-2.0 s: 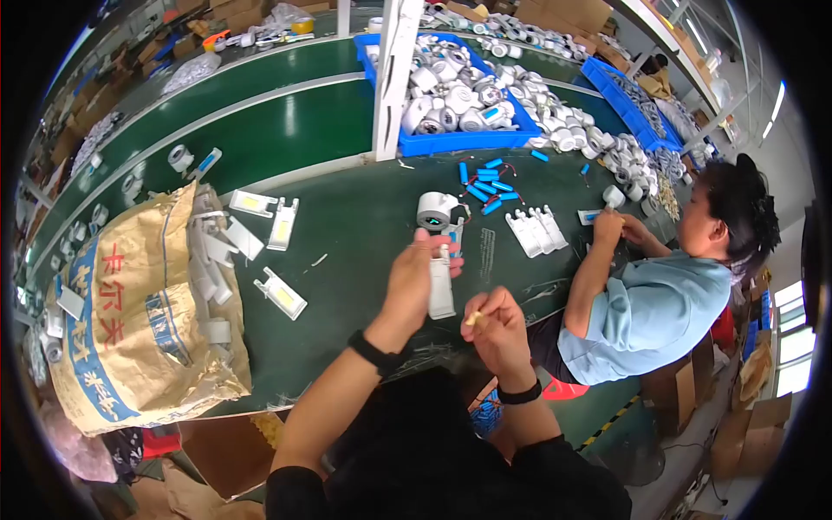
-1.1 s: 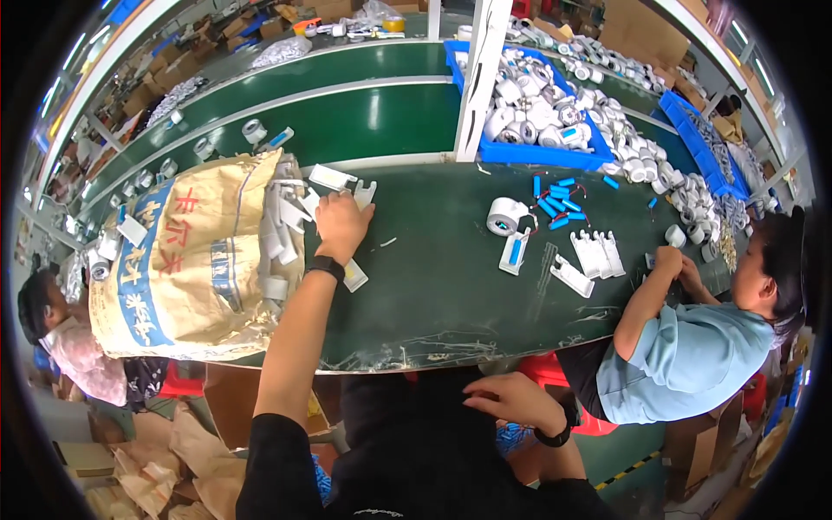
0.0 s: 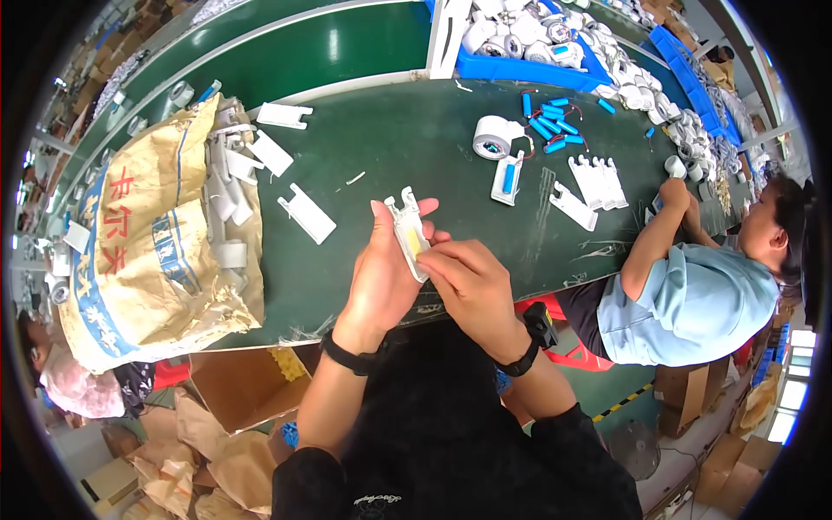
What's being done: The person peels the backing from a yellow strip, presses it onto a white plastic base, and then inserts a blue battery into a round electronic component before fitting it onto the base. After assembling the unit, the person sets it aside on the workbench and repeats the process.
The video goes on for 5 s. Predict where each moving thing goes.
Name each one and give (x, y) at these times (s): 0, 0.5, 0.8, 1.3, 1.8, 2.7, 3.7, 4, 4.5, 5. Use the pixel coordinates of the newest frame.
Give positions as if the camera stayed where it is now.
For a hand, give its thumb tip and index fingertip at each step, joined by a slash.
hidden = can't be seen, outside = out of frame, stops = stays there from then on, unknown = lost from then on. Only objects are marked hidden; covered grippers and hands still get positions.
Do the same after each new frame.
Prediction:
white plastic handle cover: (411, 234) (412, 240) (484, 243) (565, 213) stops
round white fan head with wired battery base: (494, 136) (494, 136) (494, 136) (494, 136) (494, 136) (494, 136) (379, 131) (364, 116) (303, 24) (299, 38)
yellow backing strip: (413, 240) (415, 243) (553, 231) (574, 262) (566, 298) hidden hidden hidden hidden hidden
left hand: (368, 203)/(434, 204) (377, 206)/(435, 213) (456, 201)/(492, 217) (545, 252)/(524, 198) (558, 260)/(543, 211) (271, 379)/(256, 375) (390, 158)/(378, 109) (363, 146)/(359, 97) (295, 57)/(292, 29) (303, 66)/(293, 44)
right hand: (430, 269)/(425, 257) (432, 264)/(429, 255) (556, 248)/(559, 244) (570, 275)/(575, 268) (565, 305)/(568, 303) (457, 139)/(485, 94) (406, 149)/(403, 136) (390, 132)/(392, 120) (339, 42)/(346, 38) (341, 54)/(340, 54)

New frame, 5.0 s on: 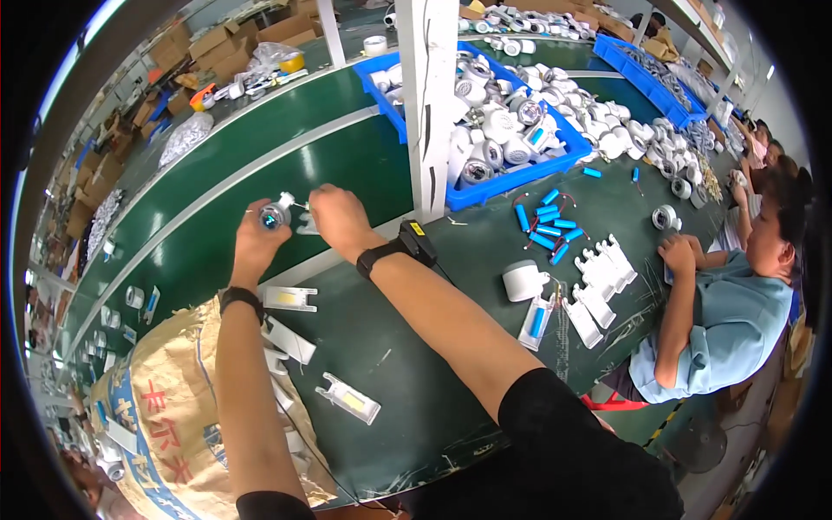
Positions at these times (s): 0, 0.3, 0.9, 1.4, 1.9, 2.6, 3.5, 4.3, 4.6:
round white fan head with wired battery base: (273, 217) (268, 222) (257, 229) (259, 224) (201, 275) stops
round white fan head with wired battery base: (523, 281) (523, 281) (523, 281) (523, 281) (521, 273) (391, 303) (278, 204) (281, 206) (283, 209)
left hand: (284, 228)/(266, 202) (281, 233)/(264, 208) (273, 239)/(254, 216) (273, 234)/(250, 212) (378, 239)/(346, 219) (403, 283)/(389, 282) (296, 219)/(264, 191) (298, 220)/(270, 198) (300, 221)/(273, 201)
right hand: (318, 208)/(316, 207) (315, 215)/(310, 211) (306, 218)/(302, 214) (300, 226)/(299, 217) (506, 290)/(537, 245) (433, 299)/(439, 284) (333, 205)/(331, 202) stops

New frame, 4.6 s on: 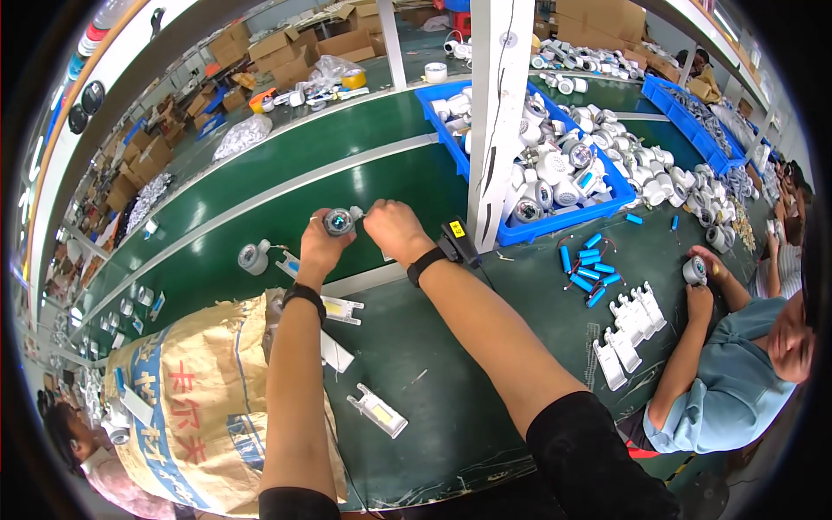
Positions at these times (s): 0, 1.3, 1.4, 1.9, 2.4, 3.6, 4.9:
white plastic handle cover: (378, 411) (417, 377) (421, 377) (417, 345) (393, 353) (388, 347) (363, 354)
round white fan head with wired battery base: (339, 222) (333, 252) stops
left hand: (353, 236)/(329, 213) (384, 354)/(402, 332) (393, 357)/(411, 334) (389, 330)/(402, 300) (369, 347)/(377, 317) (360, 350)/(368, 316) (318, 361)/(337, 358)
right hand: (383, 225)/(382, 221) (435, 396)/(431, 390) (435, 399)/(431, 397) (431, 375)/(427, 360) (410, 389)/(408, 375) (403, 390)/(404, 379) (398, 399)/(397, 380)

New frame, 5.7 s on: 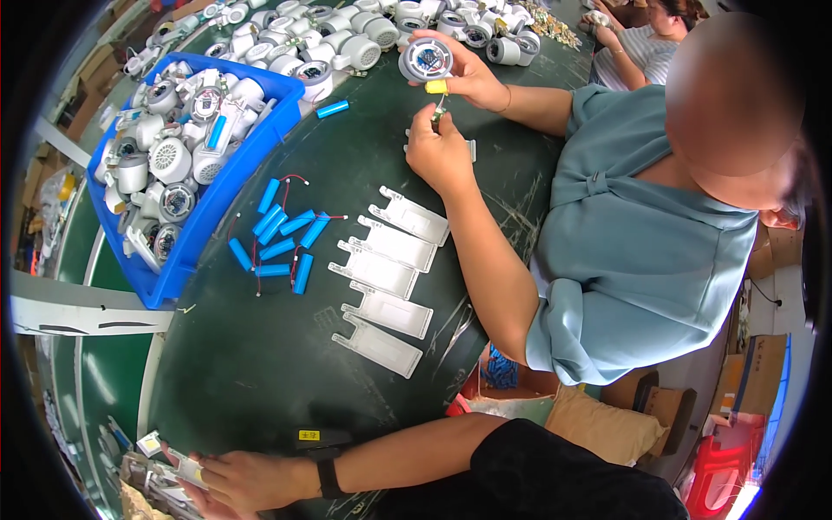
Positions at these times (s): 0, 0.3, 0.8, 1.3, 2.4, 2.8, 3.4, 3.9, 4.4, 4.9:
left hand: (184, 484)/(191, 473) (183, 483)/(184, 459) (182, 480)/(188, 462) (183, 482)/(187, 461) (183, 479)/(170, 449) (184, 484)/(183, 455) (184, 478)/(172, 448) unknown

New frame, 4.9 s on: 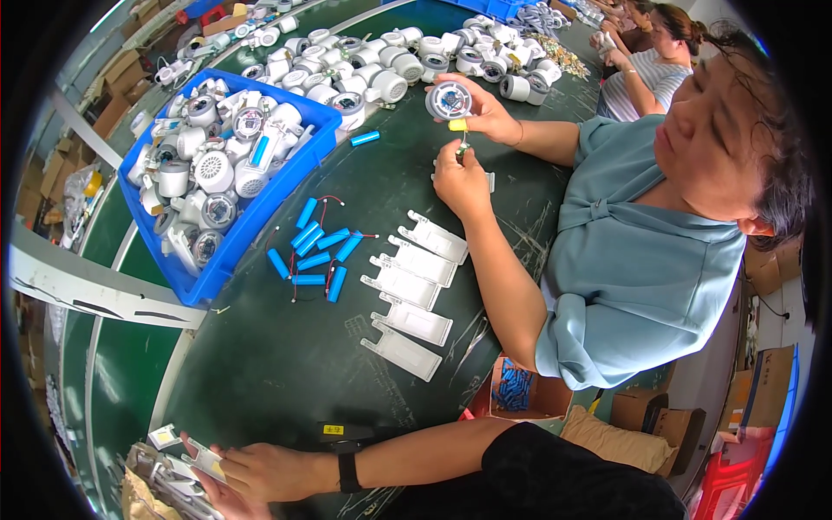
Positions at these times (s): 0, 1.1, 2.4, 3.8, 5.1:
white plastic handle cover: (207, 460) (218, 457) (353, 398) hidden hidden
round white fan head with wired battery base: (450, 101) (450, 101) (450, 101) (450, 101) (195, 376)
left hand: (196, 471)/(188, 442) (198, 459)/(189, 424) (320, 387)/(324, 368) outside (214, 407)/(176, 388)
right hand: (245, 484)/(235, 473) (248, 469)/(240, 459) (406, 437)/(394, 449) outside (184, 400)/(204, 390)

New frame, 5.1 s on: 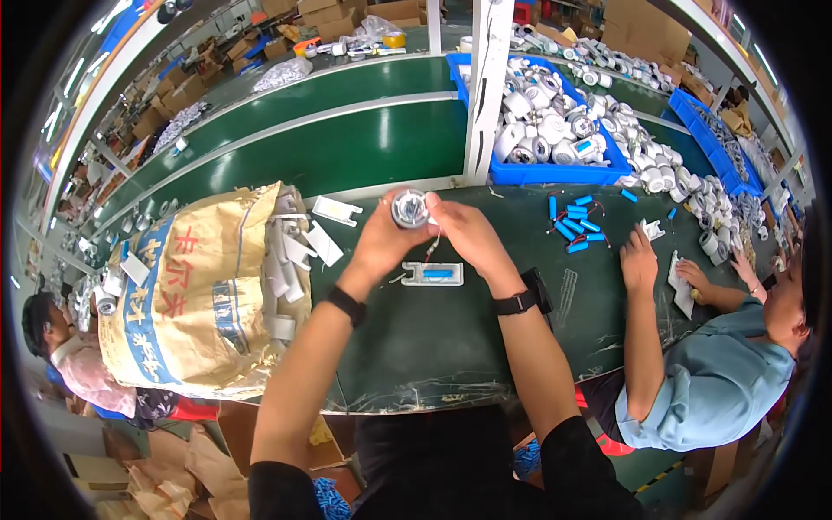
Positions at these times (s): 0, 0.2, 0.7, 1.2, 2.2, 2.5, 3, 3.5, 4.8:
white plastic handle cover: (337, 211) (337, 211) (337, 211) (344, 208) (418, 238) (398, 234) (385, 243) (391, 246) (613, 290)
round white fan head with wired battery base: (411, 208) (394, 150) (336, 141) (327, 143) stops
yellow backing strip: (334, 211) hidden hidden hidden (430, 247) (406, 238) (397, 251) (399, 253) (557, 343)
left hand: (436, 230)/(413, 195) (419, 168)/(398, 142) (346, 152)/(318, 143) (347, 233)/(330, 197) (365, 233)/(389, 236) (380, 211)/(415, 214) (362, 225)/(405, 219) (364, 226)/(409, 222) (600, 295)/(592, 259)
right hand: (428, 203)/(429, 217) (455, 201)/(454, 199) (437, 222)/(437, 219) (429, 230)/(430, 228) (430, 233)/(414, 227) (428, 238)/(432, 224) (400, 270)/(397, 258) (402, 271)/(397, 262) (571, 349)/(580, 344)

